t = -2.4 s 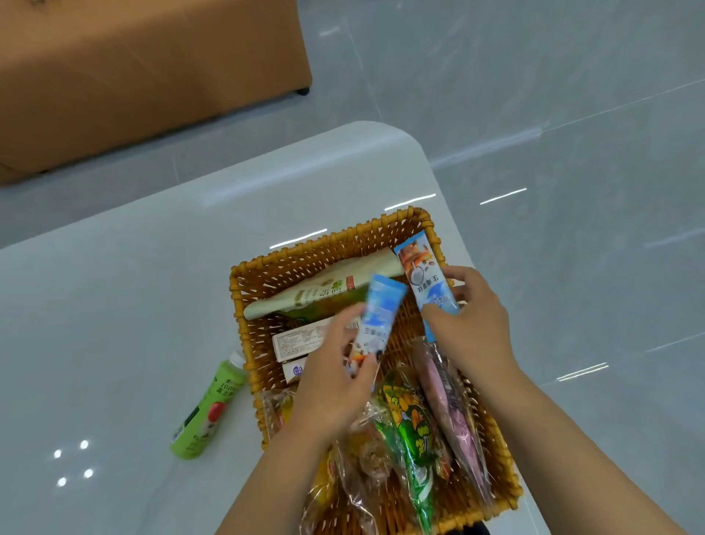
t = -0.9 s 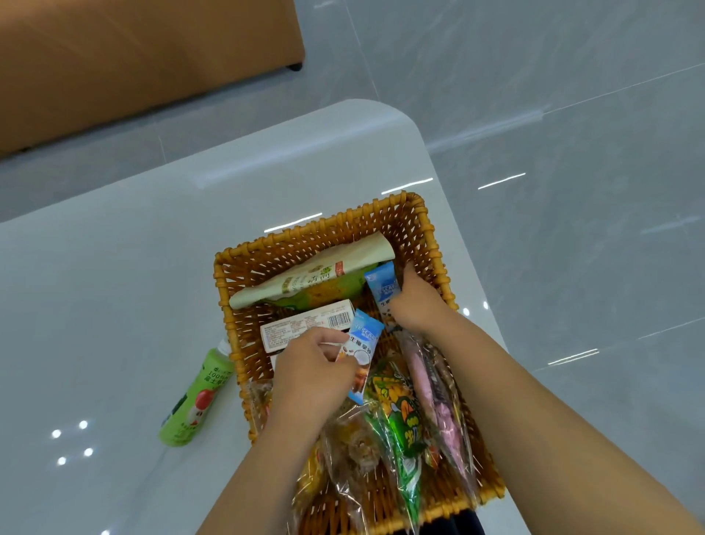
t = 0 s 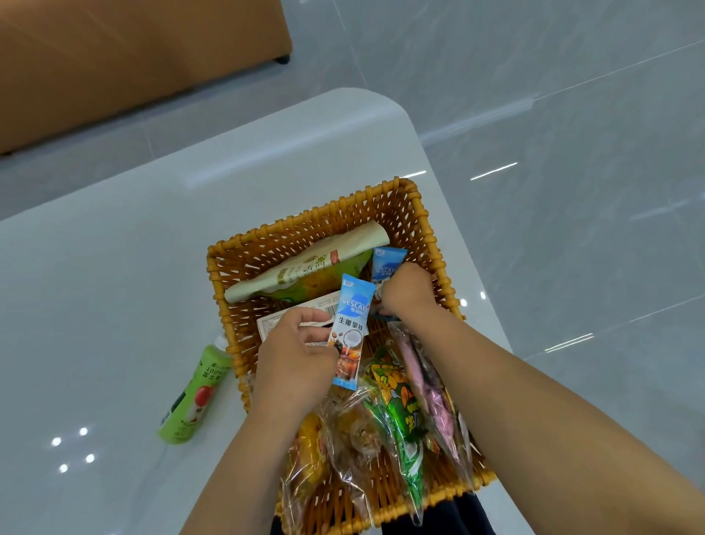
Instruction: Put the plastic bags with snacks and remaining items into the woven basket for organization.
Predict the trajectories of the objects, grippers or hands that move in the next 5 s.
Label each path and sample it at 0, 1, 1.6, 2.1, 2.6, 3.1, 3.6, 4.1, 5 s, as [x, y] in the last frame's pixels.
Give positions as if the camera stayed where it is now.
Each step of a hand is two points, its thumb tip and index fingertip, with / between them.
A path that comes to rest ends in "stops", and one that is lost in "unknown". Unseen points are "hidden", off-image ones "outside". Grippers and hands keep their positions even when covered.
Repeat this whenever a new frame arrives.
blue coffee sachet: [350, 331] [393, 294] [383, 287] [380, 299] [366, 297] stops
green drink bottle with white cap: [195, 394] [195, 394] [195, 394] [195, 394] [189, 390] [139, 286] [204, 151] [259, 137] [274, 153]
left hand: [333, 346]/[330, 318] [374, 308]/[391, 307] [377, 306]/[389, 307] [195, 372]/[192, 362] [217, 391]/[198, 364] [182, 295]/[164, 273] [237, 231]/[149, 192] [219, 253]/[226, 251] [222, 254]/[227, 252]
right hand: [380, 291]/[394, 290] [404, 293]/[392, 301] [391, 263]/[365, 286] [368, 261]/[358, 279] [251, 371]/[248, 358] [177, 274]/[175, 226] [243, 133]/[259, 98] [273, 125]/[273, 94] [277, 152]/[290, 102]

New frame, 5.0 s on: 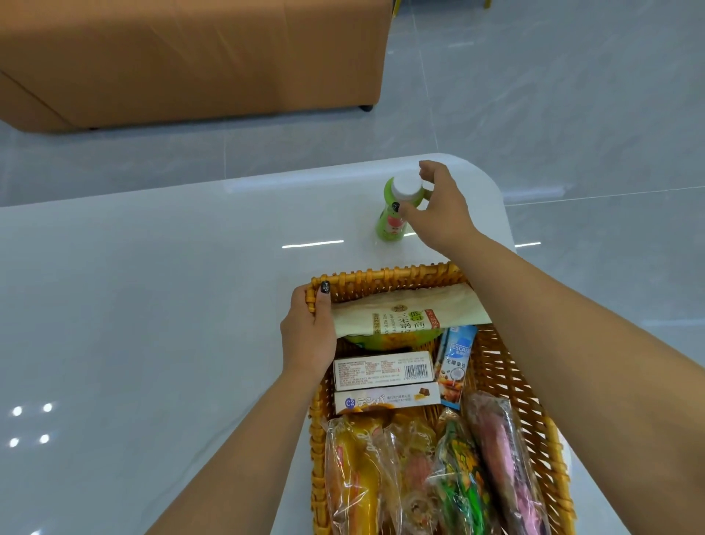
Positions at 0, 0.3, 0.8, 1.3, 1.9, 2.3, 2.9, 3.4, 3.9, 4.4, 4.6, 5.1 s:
woven wicker basket: [435, 419] [435, 416] [430, 414] [430, 371] stops
green and cream snack pouch: [405, 319] [405, 319] [405, 319] [405, 319] [405, 319] [405, 319] [405, 319] [405, 319] [405, 319] [405, 319] [405, 319] [406, 279]
white carton with barcode: [383, 370] [383, 370] [383, 370] [383, 370] [383, 370] [383, 370] [383, 370] [383, 370] [383, 370] [384, 312] [386, 316] [385, 321]
clear bag of yellow snacks: [355, 478] [355, 478] [355, 478] [355, 478] [355, 478] [357, 418] [363, 410] [364, 424] [372, 455] [368, 448] stops
clear bag of pink snacks: [508, 466] [508, 466] [508, 466] [508, 466] [508, 466] [507, 394] [525, 433] stops
clear bag of green snacks: [463, 478] [463, 478] [463, 478] [463, 478] [463, 478] [463, 478] [458, 427] [473, 454] stops
clear bag of brown snacks: [411, 478] [411, 478] [411, 478] [411, 478] [411, 478] [411, 478] [411, 478] [415, 415] [408, 416] [414, 427] stops
left hand: [321, 288]/[319, 285] [317, 292]/[316, 285] [319, 347]/[319, 324] [321, 297]/[326, 280] [372, 404]/[344, 363] [441, 474]/[413, 446] [374, 462]/[349, 457] [374, 485]/[370, 471] [369, 434]/[354, 437] [393, 367]/[394, 313] [387, 342]/[388, 308] [346, 278]/[365, 265]
right hand: [399, 205]/[421, 164] [474, 221]/[480, 199] [527, 345]/[532, 306] [522, 287]/[531, 248] [525, 362]/[539, 322] [512, 431]/[524, 372] [453, 465]/[479, 409] [407, 484]/[420, 438] [414, 458]/[414, 462] [417, 318]/[414, 311] [426, 327]/[416, 307] [450, 262]/[441, 258]

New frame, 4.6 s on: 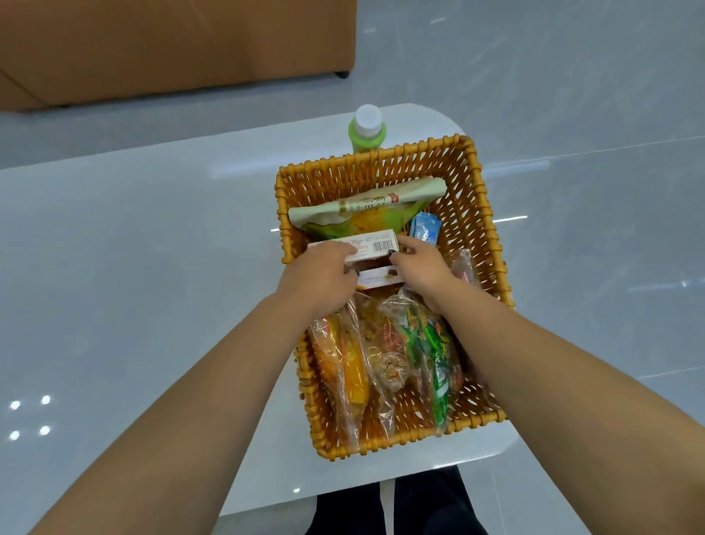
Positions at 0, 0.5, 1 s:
left hand: [355, 268]/[357, 239] [315, 213]/[333, 202] [323, 210]/[332, 202]
right hand: [393, 256]/[384, 241] [413, 194]/[405, 192] [423, 201]/[421, 176]

